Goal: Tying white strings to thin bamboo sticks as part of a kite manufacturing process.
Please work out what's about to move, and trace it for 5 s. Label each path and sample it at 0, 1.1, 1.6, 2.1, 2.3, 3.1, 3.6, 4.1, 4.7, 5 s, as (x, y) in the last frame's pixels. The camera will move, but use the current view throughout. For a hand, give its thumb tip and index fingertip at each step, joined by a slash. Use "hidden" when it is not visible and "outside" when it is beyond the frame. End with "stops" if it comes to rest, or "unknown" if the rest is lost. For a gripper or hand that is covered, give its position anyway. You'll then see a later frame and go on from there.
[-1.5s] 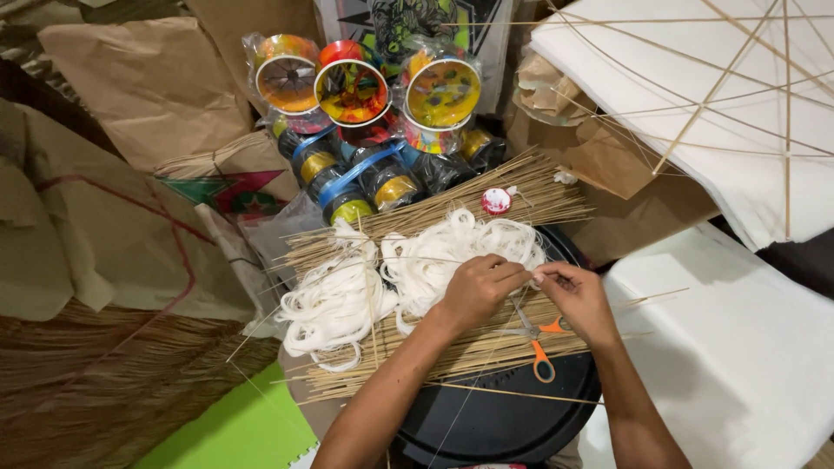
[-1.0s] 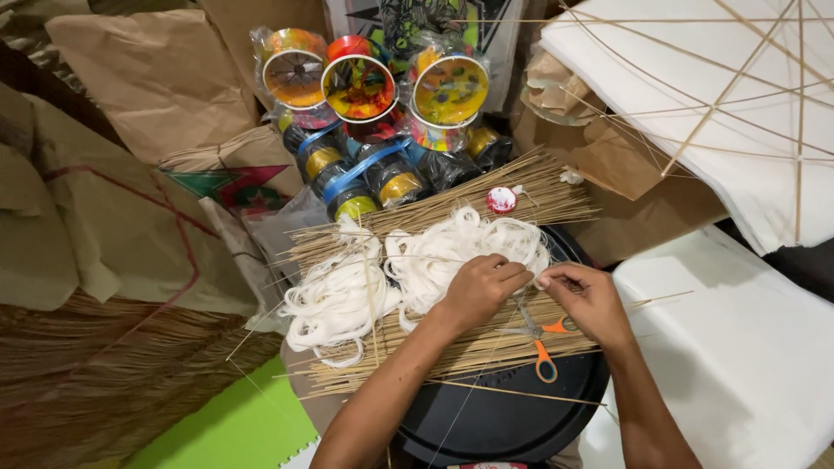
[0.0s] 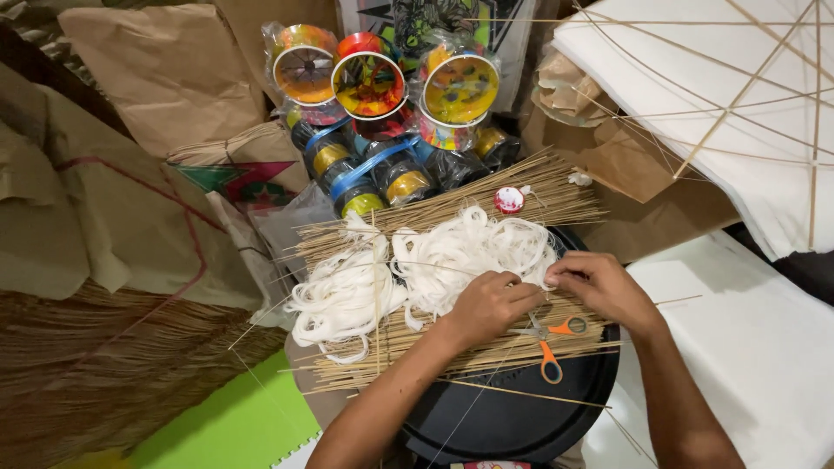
bamboo kite frame with thin string: (379, 334) (408, 327) (401, 331) (401, 337) (402, 339) (409, 341) (415, 341) stops
left hand: (534, 299)/(538, 300) (574, 371)/(571, 378) (571, 372)/(563, 378) (461, 242)/(451, 223) (449, 236)/(438, 227) (448, 231)/(448, 221) (458, 239)/(461, 231) (456, 246)/(458, 237) (446, 276)/(449, 270) (450, 274)/(453, 270)
right hand: (551, 280)/(546, 283) (446, 227)/(439, 222) (437, 225)/(432, 226) (451, 223)/(451, 226) (447, 224)/(440, 227) (449, 221)/(448, 220) (466, 224)/(462, 225) (464, 230)/(469, 224) stops

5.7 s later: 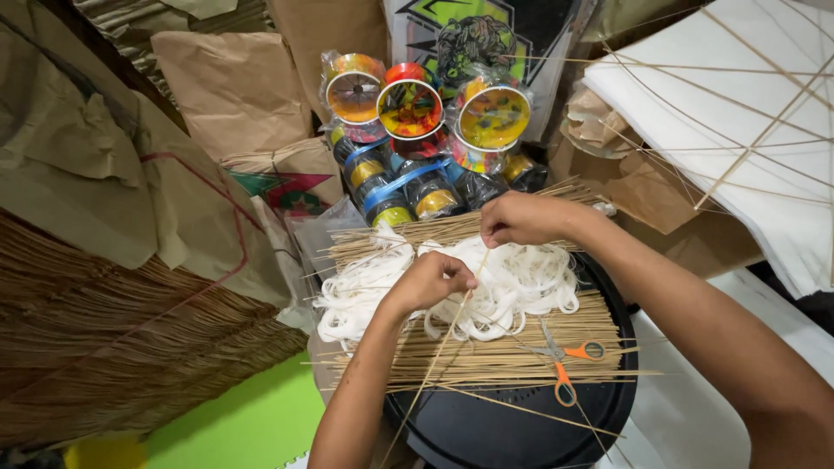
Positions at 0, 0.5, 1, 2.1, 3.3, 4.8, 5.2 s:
left hand: (474, 286)/(478, 288) (478, 281)/(480, 277) (489, 266)/(491, 259) (489, 275)/(493, 269) (488, 270)/(491, 260) (481, 260)/(484, 249) (482, 261)/(486, 251)

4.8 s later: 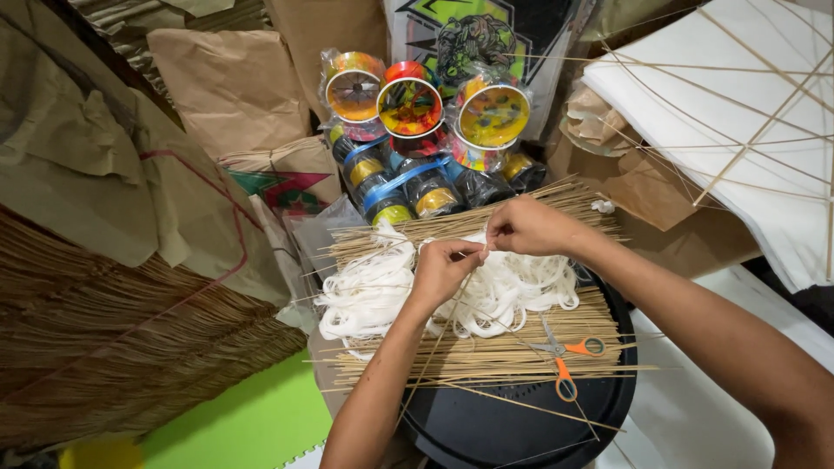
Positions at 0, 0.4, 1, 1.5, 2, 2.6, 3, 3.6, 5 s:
left hand: (483, 258)/(485, 247) (483, 259)/(487, 248) (476, 256)/(479, 246) (482, 256)/(485, 248) (480, 252)/(483, 242) (473, 248)/(476, 238) (480, 252)/(484, 244) (479, 246)/(483, 235) (478, 235)/(477, 221)
right hand: (490, 249)/(497, 246) (488, 248)/(494, 247) (482, 246)/(486, 247) (484, 239)/(486, 239) (494, 238)/(496, 241) (478, 244)/(487, 243) (482, 239)/(482, 239) (486, 227)/(490, 229) (480, 232)/(478, 228)

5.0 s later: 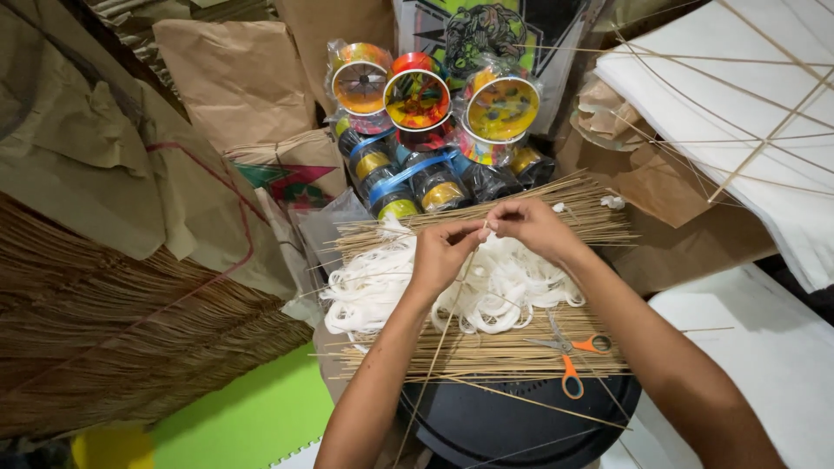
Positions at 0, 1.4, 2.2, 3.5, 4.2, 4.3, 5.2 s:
bamboo kite frame with thin string: (440, 343) (447, 330) (506, 317) (527, 318) (498, 292) (496, 285) (520, 292)
left hand: (487, 231)/(487, 217) (489, 214)/(490, 203) (384, 217)/(383, 213) (388, 238)/(391, 234) (361, 248)/(363, 252) (355, 259)/(359, 257) (378, 275)/(379, 273)
right hand: (489, 228)/(487, 224) (489, 231)/(489, 237) (563, 214)/(563, 219) (590, 212)/(579, 218) (574, 172)/(579, 155) (569, 164)/(574, 145) (390, 266)/(392, 259)

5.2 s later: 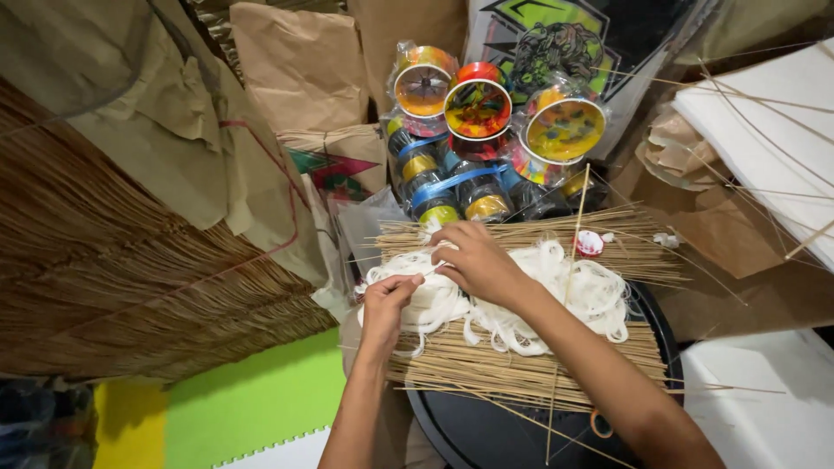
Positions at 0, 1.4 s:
bamboo kite frame with thin string: (563, 317) (534, 302)
left hand: (421, 278)/(421, 275) (378, 274)/(380, 272)
right hand: (435, 271)/(438, 264) (731, 293)/(706, 275)

